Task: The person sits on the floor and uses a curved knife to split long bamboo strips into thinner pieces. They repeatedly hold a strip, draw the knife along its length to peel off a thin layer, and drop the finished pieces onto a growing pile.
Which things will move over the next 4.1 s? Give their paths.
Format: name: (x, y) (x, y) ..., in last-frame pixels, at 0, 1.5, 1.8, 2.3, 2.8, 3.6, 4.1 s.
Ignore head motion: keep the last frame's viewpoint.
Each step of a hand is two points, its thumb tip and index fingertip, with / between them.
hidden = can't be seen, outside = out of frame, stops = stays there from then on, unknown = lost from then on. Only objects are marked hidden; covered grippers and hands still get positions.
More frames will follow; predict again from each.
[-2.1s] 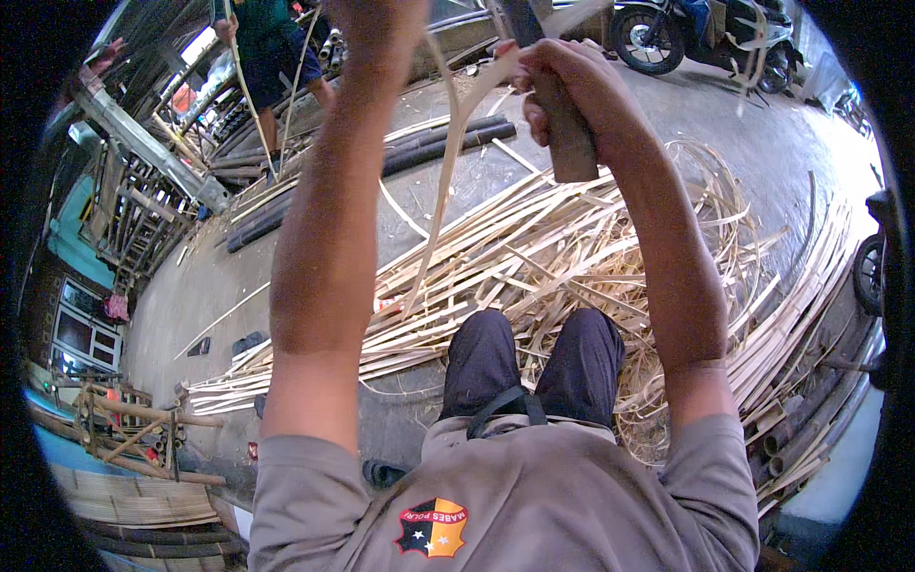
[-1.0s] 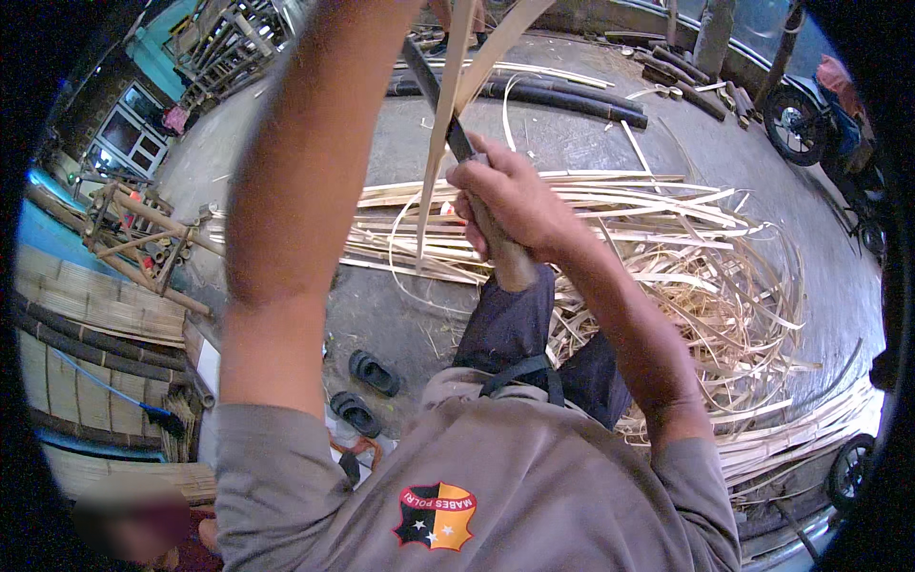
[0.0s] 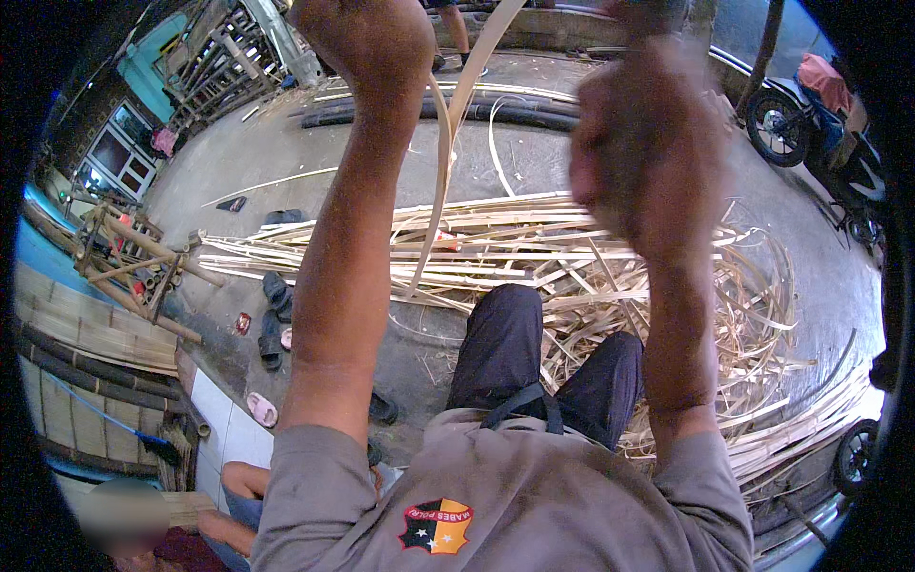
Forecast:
curved knife with wooden handle: (643, 29) (463, 154) (461, 171) (442, 182) (428, 172) (463, 211) (494, 238)
long bamboo strip: (440, 107) (425, 150) (432, 121) (391, 34) (361, 101) (465, 96) (429, 128)
thin peeled bamboo layer: (486, 43) (468, 38) (482, 48) (452, 42) (460, 83) (504, 97) (522, 175)
left hand: outside outside/(393, 6) outside/(380, 11) (409, 15)/(403, 65) (379, 65)/(389, 114) (478, 84)/(471, 114) (449, 120)/(455, 152)
right hand: (494, 160)/(513, 166) (478, 178)/(483, 199) (479, 173)/(484, 191) (443, 206)/(463, 199) (419, 188)/(419, 190) (458, 220)/(459, 223) (486, 250)/(487, 243)

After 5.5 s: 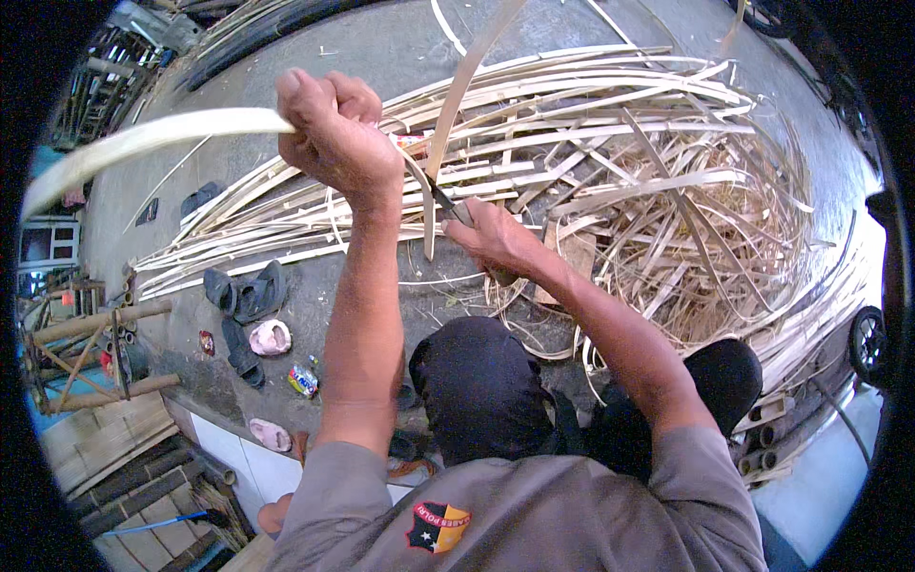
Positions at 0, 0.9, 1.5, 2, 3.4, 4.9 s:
curved knife with wooden handle: (446, 203) (433, 215) (448, 261) hidden (712, 427) (418, 303)
long bamboo strip: (257, 122) (253, 230) (412, 139) (590, 55) (832, 353) hidden
thin peeled bamboo layer: (469, 64) (456, 101) (472, 97) (645, 80) (795, 111) hidden
left hand: (301, 63)/(341, 100) (263, 169)/(307, 200) (452, 141)/(453, 140) (528, 181)/(520, 180) (679, 157)/(664, 156) (559, 184)/(524, 165)
right hand: (449, 226)/(469, 231) (456, 246)/(472, 244) (448, 275)/(465, 265) (454, 281)/(453, 263) (757, 402)/(745, 401) (465, 341)/(452, 327)

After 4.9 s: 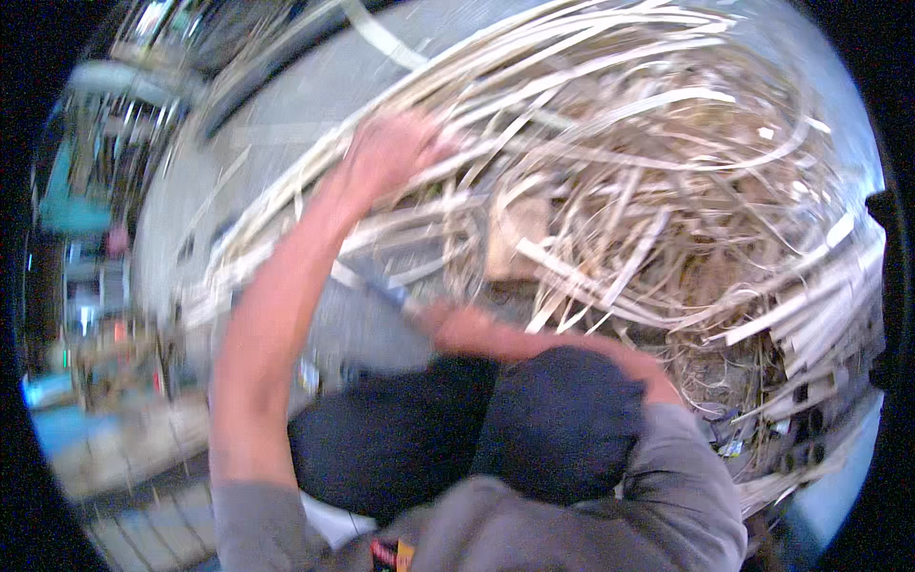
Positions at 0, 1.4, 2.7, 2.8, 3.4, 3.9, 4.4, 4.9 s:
curved knife with wooden handle: (386, 293) (745, 258) (763, 335) (764, 335) (740, 281) (763, 301) (681, 297) (554, 292)
thin peeled bamboo layer: hidden hidden (584, 141) (559, 152) (315, 125) hidden hidden hidden
left hand: (454, 147)/(422, 139) (394, 159)/(362, 159) (528, 183)/(521, 175) (491, 189)/(483, 182) (332, 143)/(336, 127) (653, 8)/outside (360, 240)/(348, 257) (340, 253)/(345, 255)
right hand: (438, 328)/(422, 314) (734, 287)/(747, 287) (700, 336)/(704, 329) (701, 335)/(706, 328) (713, 333)/(718, 326) (747, 274)/(754, 267) (817, 271)/(825, 266) (547, 316)/(570, 292)

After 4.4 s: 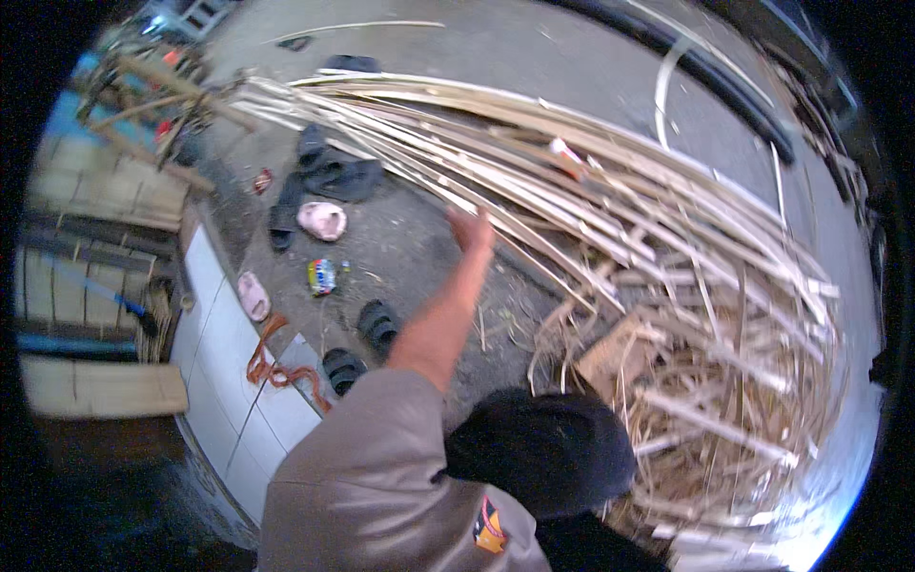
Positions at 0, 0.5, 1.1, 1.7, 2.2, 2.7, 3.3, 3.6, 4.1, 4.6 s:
curved knife with wooden handle: (663, 486) (617, 430) (601, 332) (597, 319) (616, 333) (601, 348) (593, 339) (593, 334) (587, 292) (611, 335)
long bamboo strip with nodes: (446, 197) (443, 206) (519, 189) (600, 265) (652, 262) (634, 288) (610, 292) (604, 302) (601, 303) (611, 293)
left hand: (479, 208)/(452, 207) (461, 207)/(461, 213) (551, 192)/(560, 234) (648, 292)/(621, 312) (688, 299)/(649, 329) (687, 299)/(651, 327) (663, 303)/(630, 328) (661, 306)/(632, 329) (657, 302)/(630, 328) (659, 300)/(649, 307)
right hand: (732, 534)/(738, 534) (603, 444)/(623, 436) (573, 371)/(581, 376) (578, 358)/(582, 369) (592, 368)/(580, 375) (583, 371)/(582, 386) (586, 363)/(579, 377) stops

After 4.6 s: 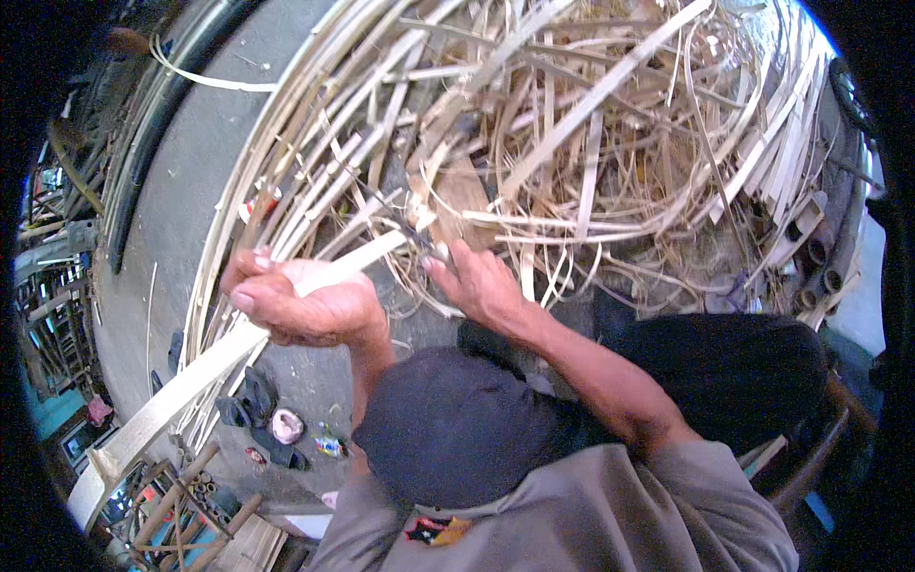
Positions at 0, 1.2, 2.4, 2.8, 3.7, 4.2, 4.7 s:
curved knife with wooden handle: (407, 229) (417, 252) (392, 73) (423, 76) (434, 228) (442, 131) (422, 236)
long bamboo strip with nodes: (236, 343) (237, 335) outside (451, 118) (448, 132) (372, 128) (400, 126)
left hand: (231, 301)/(275, 272) (237, 288)/(270, 265) (418, 183)/(447, 227) (414, 324)/(442, 322) (453, 237)/(465, 252) (388, 333)/(402, 344) (405, 272)/(421, 285)
right hand: (420, 272)/(449, 268) (445, 271)/(467, 261) (417, 158)/(423, 146) (439, 132)/(451, 135) (493, 231)/(498, 213) (500, 153)/(508, 142) (469, 242)/(482, 226)

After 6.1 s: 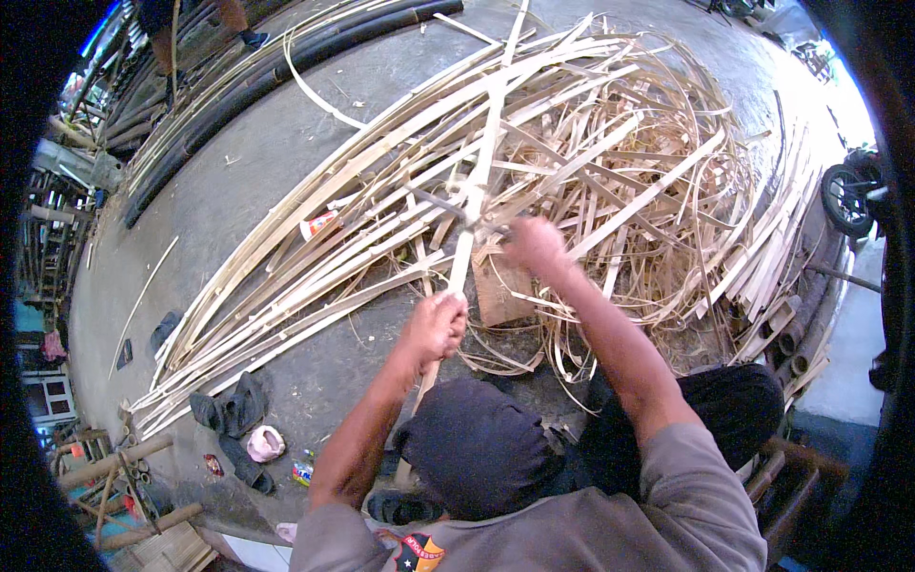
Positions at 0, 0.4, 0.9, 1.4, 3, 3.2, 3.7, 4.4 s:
curved knife with wooden handle: (465, 214) (463, 218) (425, 252) (427, 171) hidden hidden hidden hidden
long bamboo strip with nodes: (479, 186) (479, 194) (459, 165) (447, 129) hidden hidden hidden hidden
left hand: (457, 289)/(460, 310) (451, 300)/(451, 322) (423, 292)/(423, 316) (393, 292)/(392, 324) unknown
right hand: (505, 251)/(513, 247) (495, 251)/(510, 242) (490, 227)/(499, 224) (477, 198)/(488, 188) unknown

